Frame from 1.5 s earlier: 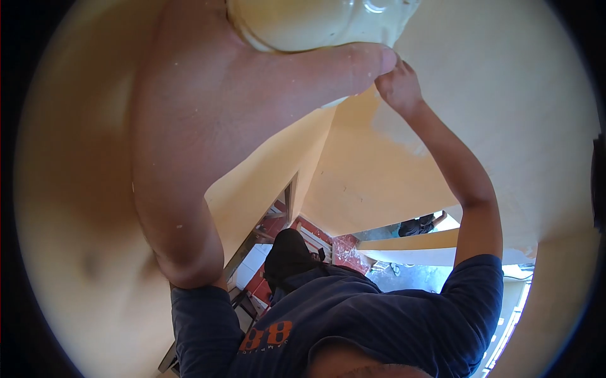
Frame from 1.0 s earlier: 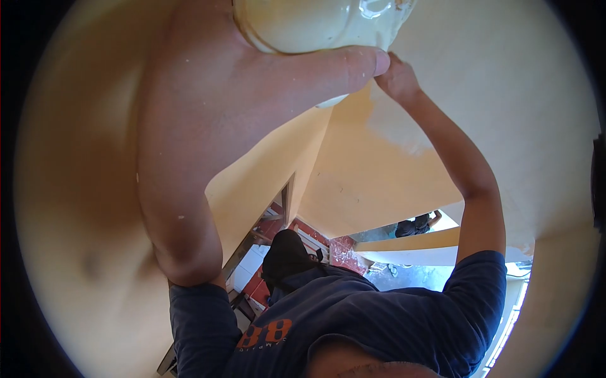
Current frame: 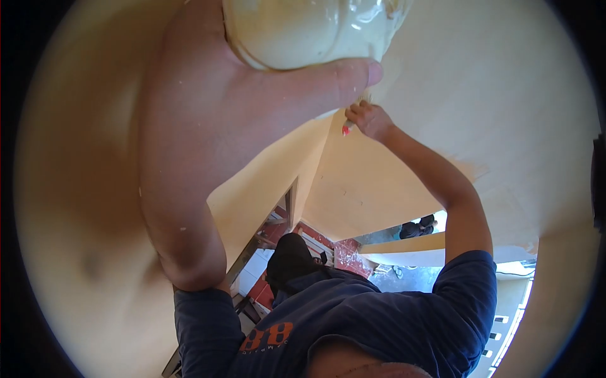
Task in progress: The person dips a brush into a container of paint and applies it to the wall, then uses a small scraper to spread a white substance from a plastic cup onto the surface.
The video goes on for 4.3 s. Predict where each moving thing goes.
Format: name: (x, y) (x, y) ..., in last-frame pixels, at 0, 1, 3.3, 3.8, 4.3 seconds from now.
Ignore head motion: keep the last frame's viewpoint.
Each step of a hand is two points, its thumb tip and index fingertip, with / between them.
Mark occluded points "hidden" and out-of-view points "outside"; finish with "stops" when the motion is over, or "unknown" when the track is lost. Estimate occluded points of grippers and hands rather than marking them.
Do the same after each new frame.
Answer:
clear plastic paint cup: (312, 30) (326, 26) hidden hidden (316, 55)
paintbrush with red-tipped handle: (355, 112) (359, 112) hidden (345, 134) (357, 104)
left hand: (390, 65)/(365, 11) (387, 85)/(372, 17) unknown
right hand: (360, 116)/(353, 110) (366, 115)/(360, 110) (363, 102)/(357, 93) (348, 137)/(344, 132) (353, 114)/(350, 108)

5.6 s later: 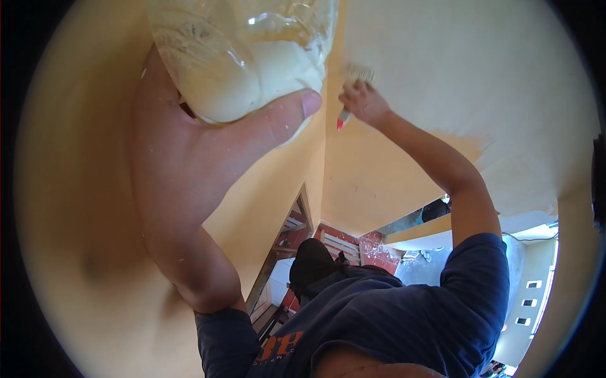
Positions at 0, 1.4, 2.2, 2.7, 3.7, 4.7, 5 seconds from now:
clear plastic paint cup: (246, 55) (234, 89) (223, 47) (218, 38) (206, 24) outside outside
paintbrush with red-tipped handle: (352, 94) (344, 130) (345, 124) (358, 24) (350, 127) outside hidden
left hand: (350, 104)/(319, 32) (282, 105)/(259, 37) (287, 101)/(252, 38) (273, 92)/(249, 25) (259, 107)/(215, 23) (263, 58)/outside (259, 72)/outside
right hand: (352, 105)/(347, 101) (344, 137)/(343, 133) (345, 128)/(340, 124) (361, 30)/(352, 21) (353, 126)/(348, 123) outside unknown

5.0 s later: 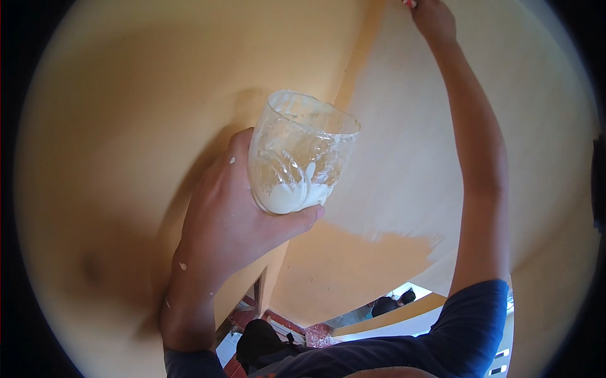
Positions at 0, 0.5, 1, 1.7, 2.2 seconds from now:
paintbrush with red-tipped handle: (410, 4) (413, 1) outside outside (411, 5)
left hand: (304, 203)/(274, 137) (316, 207)/(273, 143) (309, 212)/(270, 146) (312, 212)/(264, 142) (306, 208)/(265, 144)
right hand: (409, 8)/outside (339, 164)/(331, 153) (415, 1)/outside outside (405, 14)/(413, 9)

